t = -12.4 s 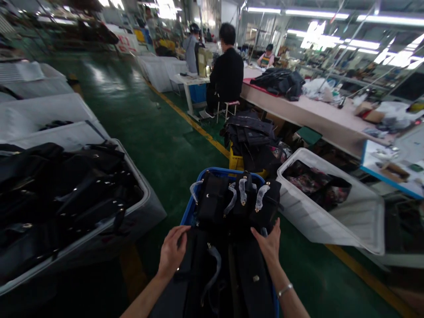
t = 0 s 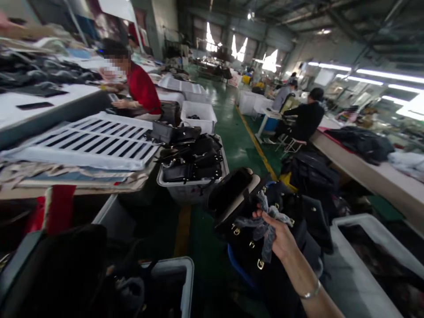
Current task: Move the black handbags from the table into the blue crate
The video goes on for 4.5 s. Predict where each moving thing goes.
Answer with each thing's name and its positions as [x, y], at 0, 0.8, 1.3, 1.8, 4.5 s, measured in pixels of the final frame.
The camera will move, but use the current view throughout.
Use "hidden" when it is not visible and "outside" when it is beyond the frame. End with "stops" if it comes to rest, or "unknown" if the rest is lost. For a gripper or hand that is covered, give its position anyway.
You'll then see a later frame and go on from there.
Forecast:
black handbag with wrapped handle: hidden [257, 218] [272, 237] [275, 220] [333, 218]
bunch of black handbags: [255, 231] [362, 295] outside [384, 302] [391, 230]

